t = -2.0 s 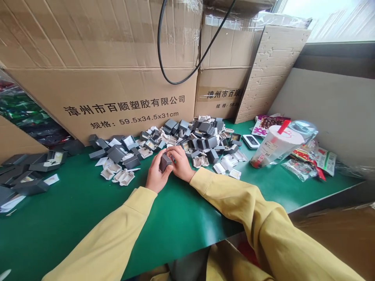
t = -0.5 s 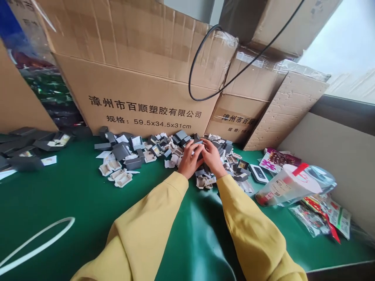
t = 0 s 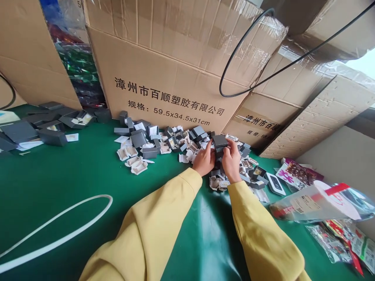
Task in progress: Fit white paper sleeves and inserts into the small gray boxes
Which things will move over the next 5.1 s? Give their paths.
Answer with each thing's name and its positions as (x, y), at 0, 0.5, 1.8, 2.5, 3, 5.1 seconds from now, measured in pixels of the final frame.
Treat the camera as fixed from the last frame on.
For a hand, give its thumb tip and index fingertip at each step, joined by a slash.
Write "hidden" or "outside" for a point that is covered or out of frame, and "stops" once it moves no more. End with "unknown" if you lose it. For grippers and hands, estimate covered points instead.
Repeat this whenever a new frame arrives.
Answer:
pile of gray boxes and white inserts: (229, 162) (229, 162) (227, 161) (224, 164) (208, 160) (158, 147)
left hand: (213, 154)/(213, 138) (214, 153)/(216, 141) (213, 154)/(215, 143) (231, 192)/(229, 177) (240, 231)/(247, 212) (157, 159)/(151, 154)
right hand: (227, 148)/(225, 139) (220, 147)/(225, 140) (219, 149)/(226, 136) (244, 171)/(245, 165) (247, 156)/(233, 155) (191, 134)/(191, 131)

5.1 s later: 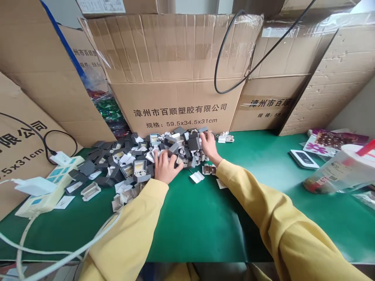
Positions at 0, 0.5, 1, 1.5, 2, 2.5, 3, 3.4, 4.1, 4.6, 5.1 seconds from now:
pile of gray boxes and white inserts: (179, 152) (192, 152) (198, 150) (197, 152) (200, 151) (199, 148) stops
left hand: (181, 163)/(175, 159) (178, 152)/(176, 144) (217, 183)/(223, 177) (213, 175)/(214, 169) (213, 176)/(215, 172) (201, 172)/(211, 167) (202, 169)/(196, 154) (200, 169)/(197, 159) (200, 170)/(198, 168) (203, 169)/(200, 161) (210, 167)/(204, 161)
right hand: (202, 134)/(202, 132) (210, 152)/(209, 146) (219, 144)/(221, 133) (220, 149)/(223, 134) (226, 152)/(221, 140) (218, 153)/(216, 153) (215, 164)/(209, 164) (215, 167)/(209, 164) (213, 162)/(212, 162) (211, 165)/(209, 165) (209, 165)/(209, 166)

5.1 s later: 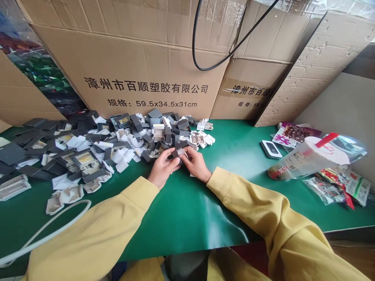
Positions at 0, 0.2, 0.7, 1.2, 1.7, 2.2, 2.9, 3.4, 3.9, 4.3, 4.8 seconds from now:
small gray flip-lid box: (177, 155) (176, 157) (176, 159) stops
white paper sleeve: (182, 154) (179, 156) (178, 158) (179, 160) (175, 163) (176, 163) (174, 161) hidden hidden hidden (175, 160)
left hand: (179, 158)/(176, 150) (179, 159)/(174, 153) (174, 158)/(174, 151) (177, 156)/(180, 152) (178, 163)/(175, 156) (174, 164)/(175, 155) (183, 166)/(179, 155) stops
right hand: (180, 155)/(180, 156) (181, 156)/(179, 157) (183, 157)/(178, 156) (180, 159)/(176, 158) (182, 158)/(177, 159) (182, 158)/(178, 158) (180, 159)/(176, 159) (179, 159)/(175, 158) (179, 159)/(176, 156) (178, 159)/(175, 155) (176, 155)/(178, 146)

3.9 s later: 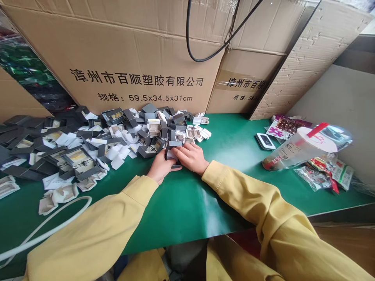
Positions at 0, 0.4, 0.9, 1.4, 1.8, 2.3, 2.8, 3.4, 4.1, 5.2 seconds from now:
small gray flip-lid box: (173, 156) (173, 156) (174, 155) (175, 156) (175, 156) (175, 156) (176, 155) (176, 154) (168, 156) (161, 155)
white paper sleeve: hidden hidden (172, 155) (172, 155) (172, 156) (172, 156) (173, 155) (172, 156) hidden (162, 156)
left hand: (180, 159)/(176, 151) (179, 159)/(176, 151) (178, 160)/(176, 149) (177, 161)/(176, 149) (179, 160)/(177, 149) (178, 160)/(177, 148) (178, 161)/(177, 149) (178, 160)/(176, 148) (168, 146)/(169, 146) (163, 148)/(164, 146)
right hand: (176, 154)/(172, 151) (175, 153)/(171, 150) (173, 150)/(175, 141) (175, 148)/(176, 142) (175, 149)/(175, 142) (172, 154)/(173, 138) (172, 156)/(175, 132) (174, 152)/(172, 142) (168, 169)/(167, 157) (189, 142)/(186, 145)

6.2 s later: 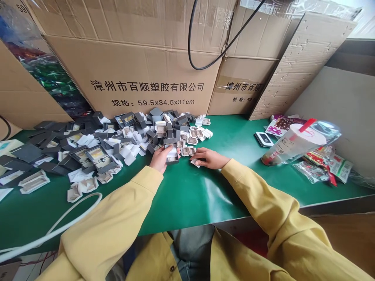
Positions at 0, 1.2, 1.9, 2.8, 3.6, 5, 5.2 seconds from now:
small gray flip-lid box: (171, 153) (176, 157) (176, 158) (186, 162) (188, 158) (173, 153) (174, 153)
white paper sleeve: (172, 154) (176, 158) (176, 158) (185, 159) (186, 158) (173, 154) (173, 153)
flat white paper card: (196, 162) (197, 148) (191, 150) (192, 148) (186, 151) hidden hidden
left hand: (174, 146)/(176, 147) (180, 149)/(180, 147) (179, 152)/(182, 149) (182, 152)/(186, 148) (183, 153)/(185, 148) (174, 144)/(174, 142) (175, 144)/(174, 144)
right hand: (195, 164)/(190, 161) (193, 149)/(191, 147) (192, 152)/(193, 138) (197, 148)/(193, 144) (191, 149)/(186, 149) (200, 137)/(193, 138) (195, 141)/(191, 141)

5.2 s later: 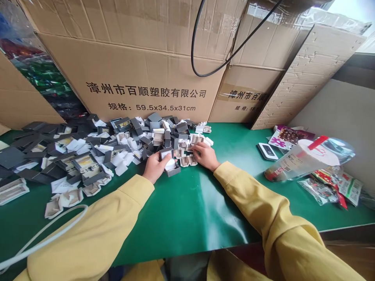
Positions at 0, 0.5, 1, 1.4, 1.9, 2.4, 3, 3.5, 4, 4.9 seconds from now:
small gray flip-lid box: (171, 164) (170, 167) (173, 178) (171, 177) (173, 170) (177, 173) (175, 174) (170, 174) (176, 174) (177, 171)
white paper sleeve: (170, 165) (170, 168) (173, 178) (171, 177) (171, 170) (178, 173) (175, 174) (170, 174) (176, 174) (178, 170)
folded white paper insert: (193, 145) (198, 146) (198, 145) (202, 157) (202, 159) (205, 159) (208, 159) (203, 155) (197, 156) (184, 173)
left hand: (172, 155)/(172, 153) (172, 156)/(169, 156) (180, 167)/(179, 166) (176, 164)/(177, 165) (173, 161)/(173, 161) (181, 172)/(177, 160) (177, 176)/(178, 154) (166, 184)/(173, 156) (171, 178)/(176, 164) (173, 178)/(174, 158)
right hand: (194, 151)/(190, 150) (199, 144)/(197, 147) (204, 138)/(199, 140) (203, 148)/(199, 153) (198, 164)/(206, 157) (206, 164)/(205, 153) (212, 163)/(208, 150) (205, 162)/(202, 150) (197, 164)/(197, 152) (184, 179)/(182, 172)

